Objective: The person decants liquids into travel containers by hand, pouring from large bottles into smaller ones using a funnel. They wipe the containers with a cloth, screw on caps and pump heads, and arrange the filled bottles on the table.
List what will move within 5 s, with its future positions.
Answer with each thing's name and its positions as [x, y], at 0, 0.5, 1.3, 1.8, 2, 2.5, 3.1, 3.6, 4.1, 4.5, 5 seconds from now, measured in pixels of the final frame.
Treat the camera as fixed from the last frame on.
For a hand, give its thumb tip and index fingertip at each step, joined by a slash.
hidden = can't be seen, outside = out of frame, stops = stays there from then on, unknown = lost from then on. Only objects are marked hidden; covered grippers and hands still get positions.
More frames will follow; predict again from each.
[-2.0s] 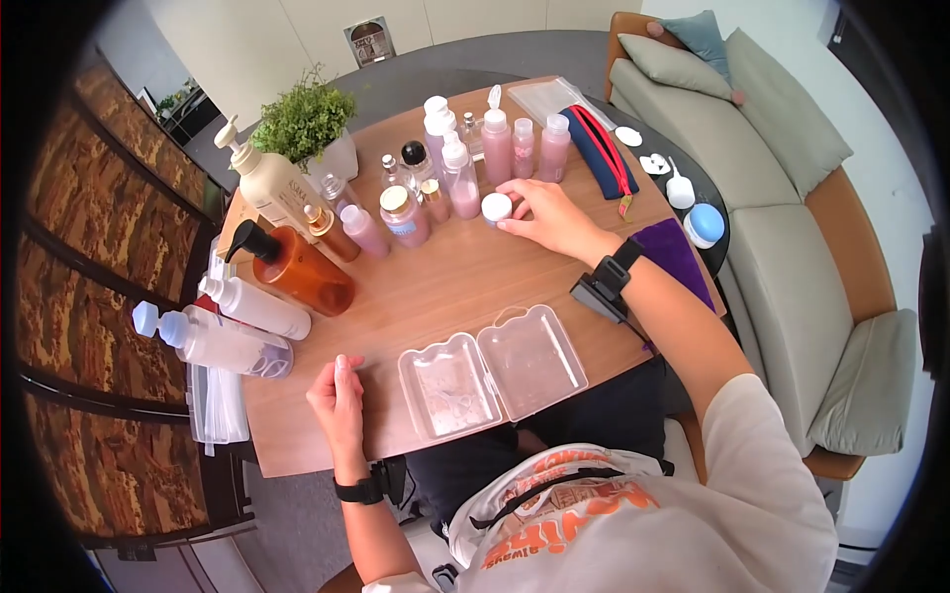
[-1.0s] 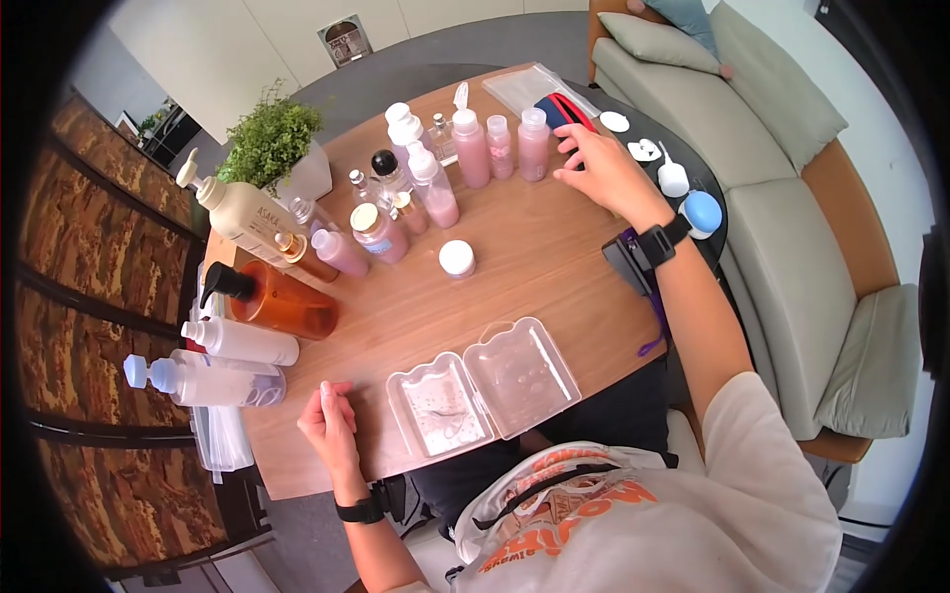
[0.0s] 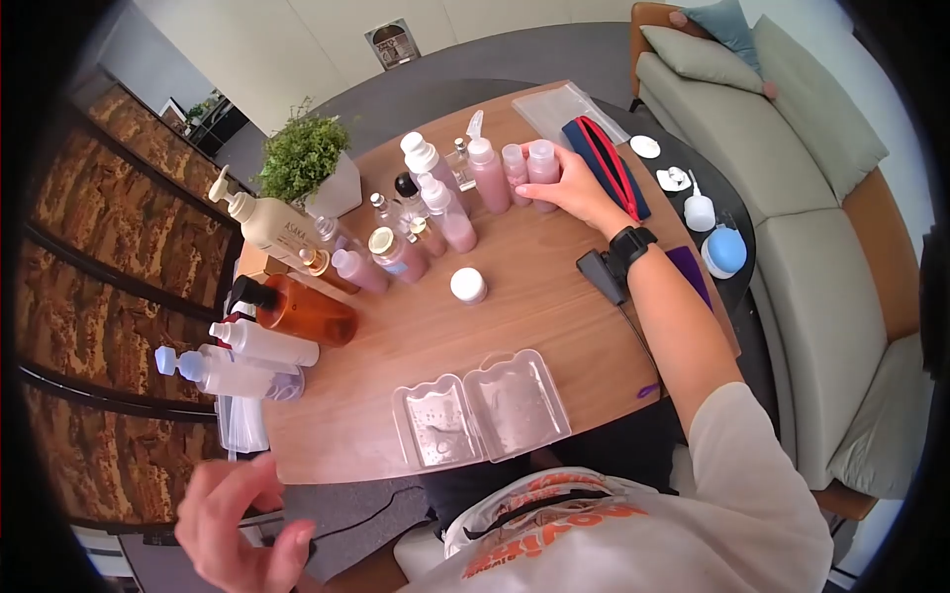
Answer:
pink bottle with open flip cap: [490, 176] [490, 176] [491, 186] [494, 206] [493, 204] [490, 196] stops
pink spray bottle: [448, 216] [448, 216] [448, 216] [448, 216] [448, 216] [448, 216] [448, 216] [448, 216] [457, 219] [565, 205] [577, 192]
left hand: [315, 520]/[254, 458] [484, 141]/[476, 110] [476, 140]/[475, 115] [501, 165]/[488, 140] [486, 162]/[479, 137] [487, 148]/[476, 128] [413, 134]/[377, 107] [453, 173]/[415, 177] [467, 198]/[445, 202] [573, 182]/[554, 179] [569, 145]/[549, 123]
right hand: [519, 190]/[518, 152] [518, 189]/[519, 157] [517, 191]/[515, 160] [517, 196]/[513, 162] [520, 198]/[514, 162] [517, 196]/[513, 161] [517, 196]/[515, 148] [524, 165]/[515, 144] [561, 129]/[521, 137] [577, 115]/[524, 129] [585, 113]/[525, 137]

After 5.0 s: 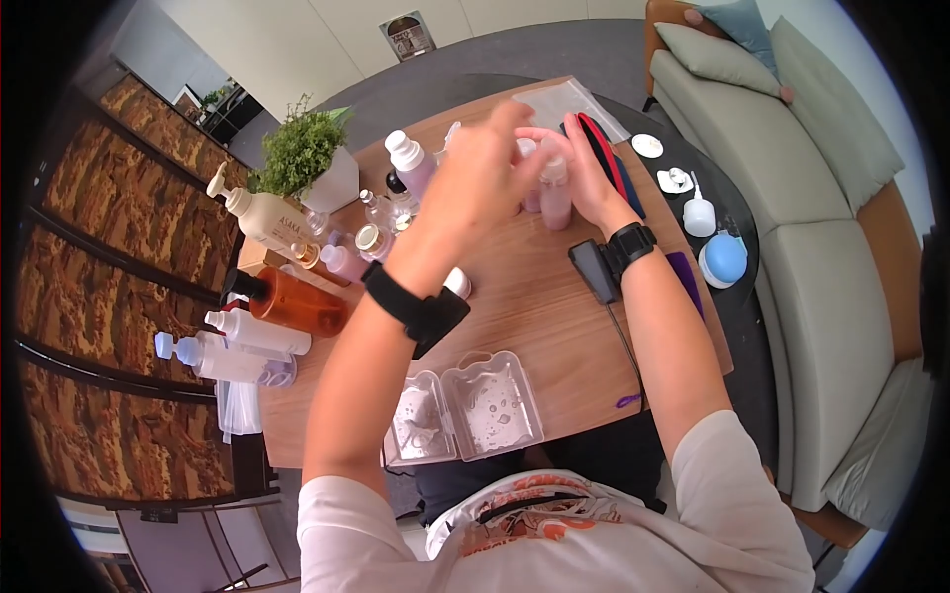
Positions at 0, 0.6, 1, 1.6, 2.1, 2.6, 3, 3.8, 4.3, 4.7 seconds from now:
pink spray bottle: [555, 193] [552, 185] [556, 181] [560, 173] stops
large mauve bottle with white cap: [413, 165] [425, 183] [429, 185] [443, 204] [437, 198] stops
pink jar with gold lid and blue label: [374, 243] [374, 243] [374, 243] [374, 243] [374, 243] [374, 243] [387, 264] [400, 242] stops
small pink bottle with pale cap: [343, 262] [343, 262] [343, 262] [343, 262] [343, 262] [343, 262] [343, 262] [343, 262] [348, 268] [362, 259]
left hand: [546, 144]/[527, 121] [421, 147]/[390, 128] [425, 153]/[406, 142] [437, 171]/[418, 163] [400, 196]/[380, 174] [400, 234]/[398, 221] [414, 233]/[408, 218] [390, 243]/[387, 216] [338, 261]/[344, 237] [345, 256]/[354, 236]
right hand: [572, 109]/[513, 134] [557, 194]/[531, 128] [560, 192]/[526, 137] [563, 183]/[530, 137] [538, 177]/[530, 129] [588, 122]/[551, 107] stops

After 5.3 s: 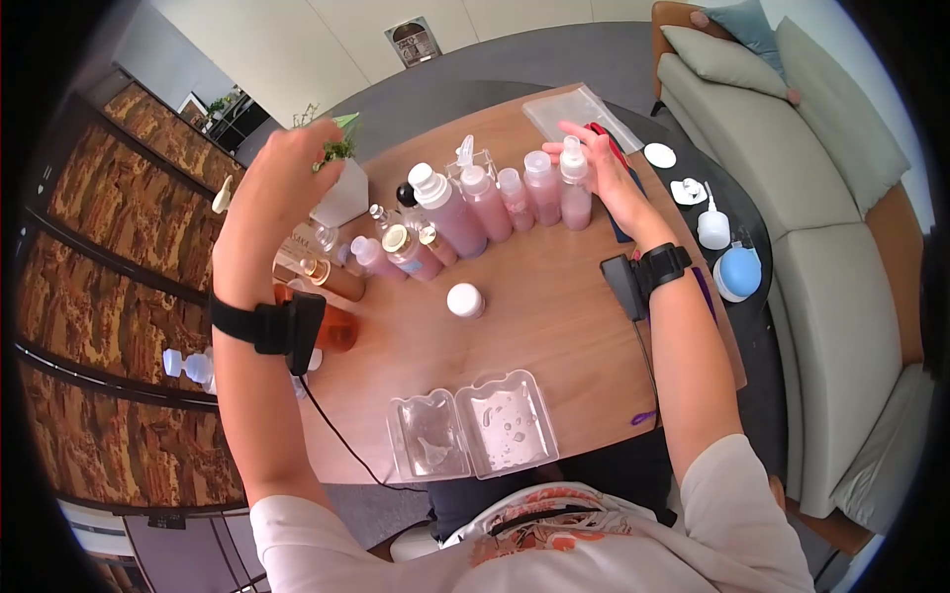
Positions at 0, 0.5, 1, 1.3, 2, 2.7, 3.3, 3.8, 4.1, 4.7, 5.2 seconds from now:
square glass perfume bottle: [471, 168] [475, 165] [448, 162] [437, 161] [437, 172] stops
round perfume bottle with black cap: [413, 206] [413, 206] [413, 206] [413, 206] [413, 206] [413, 206] [413, 206] [412, 203] [406, 204] [396, 196] [395, 189]
left hand: [336, 165]/[339, 136] [452, 180]/[466, 152] [446, 174]/[436, 160] [436, 171]/[423, 158] [349, 199]/[341, 203] [395, 349]/[411, 353] [383, 344]/[400, 345] stops
right hand: [605, 130]/[559, 127] [615, 134]/[563, 128] [604, 134]/[556, 131] [602, 134]/[555, 131] [607, 132]/[553, 132] [592, 91]/[576, 65] [364, 174]/[355, 161] [409, 197]/[401, 180] [402, 199]/[399, 180] [391, 190]/[388, 173] [393, 182]/[387, 166]

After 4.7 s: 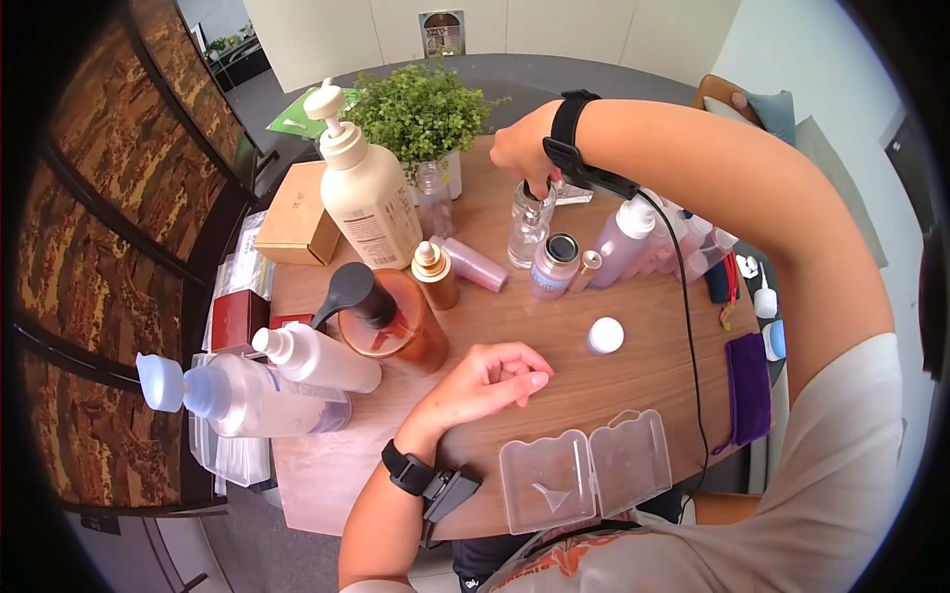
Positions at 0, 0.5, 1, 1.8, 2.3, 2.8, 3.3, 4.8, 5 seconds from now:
small clear glass bottle with silver top: [527, 237] [527, 237] [527, 239] [486, 203] [501, 198] stops
right hand: [548, 191]/[541, 170] [543, 182]/[531, 160] [541, 232]/[534, 209] [491, 192]/[476, 171] [539, 199]/[513, 167] [535, 203]/[518, 171] [541, 206]/[532, 167] [424, 219]/[452, 184] [436, 212]/[452, 185]

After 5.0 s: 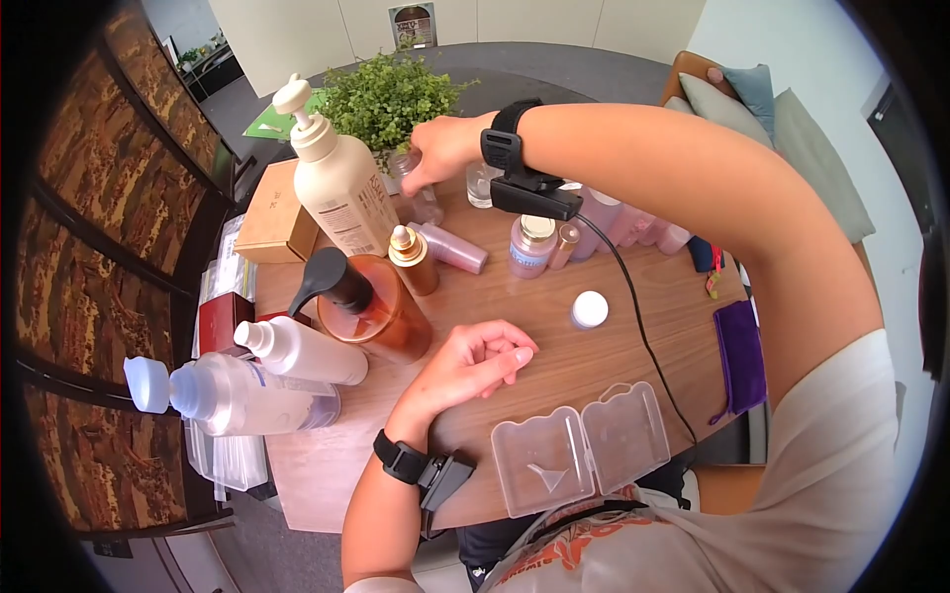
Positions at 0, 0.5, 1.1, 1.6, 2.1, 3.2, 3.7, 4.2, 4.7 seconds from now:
empty clear plastic bottle: [416, 188] [448, 179] [452, 178] [460, 181] [460, 181] [460, 181] [460, 181] [460, 181] hidden
white pump head with dip tube: [751, 269] [751, 269] [751, 269] [751, 269] [751, 269] [752, 270] [786, 268] [765, 331] [761, 395]
left hand: [530, 350]/[536, 352] [530, 355]/[533, 356] [530, 353]/[535, 354] [525, 350]/[532, 351] [501, 322]/[516, 330] [513, 334]/[523, 340] [513, 336]/[524, 340] [546, 317]/[528, 275] [491, 176]/[477, 131]
right hand: [409, 197]/[425, 171] [456, 177]/[450, 166] [464, 190]/[473, 160] [735, 222]/[667, 122] [722, 408]/[705, 371] [741, 269]/[748, 248] [777, 285]/[783, 228] [758, 357]/[769, 277] [770, 381]/[746, 371]

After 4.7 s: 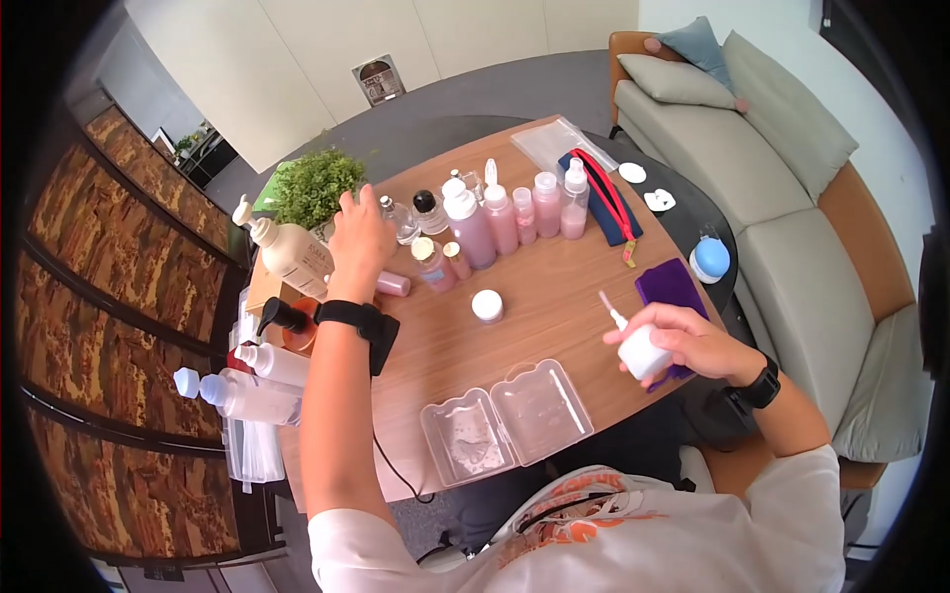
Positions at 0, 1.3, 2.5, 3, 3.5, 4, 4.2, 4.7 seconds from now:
empty clear plastic bottle: hidden [569, 255] [586, 303] [571, 315] [576, 309] [573, 304] [568, 302] [583, 308]
white pump head with dip tube: [644, 350] [730, 176] [603, 263] [563, 281] [568, 284] [555, 276] [532, 245] [537, 266]
left hand: [382, 224]/[366, 195] [581, 273]/[574, 221] [599, 296]/[580, 220] [576, 307]/[566, 241] [577, 298]/[551, 233] [574, 291]/[553, 245] [567, 254]/[541, 224] [558, 243]/[523, 250]
right hand: [649, 333]/[623, 328] [711, 195]/[713, 134] [589, 277]/[592, 237] [564, 328]/[554, 276] [564, 330]/[555, 285] [561, 331]/[552, 278] stops

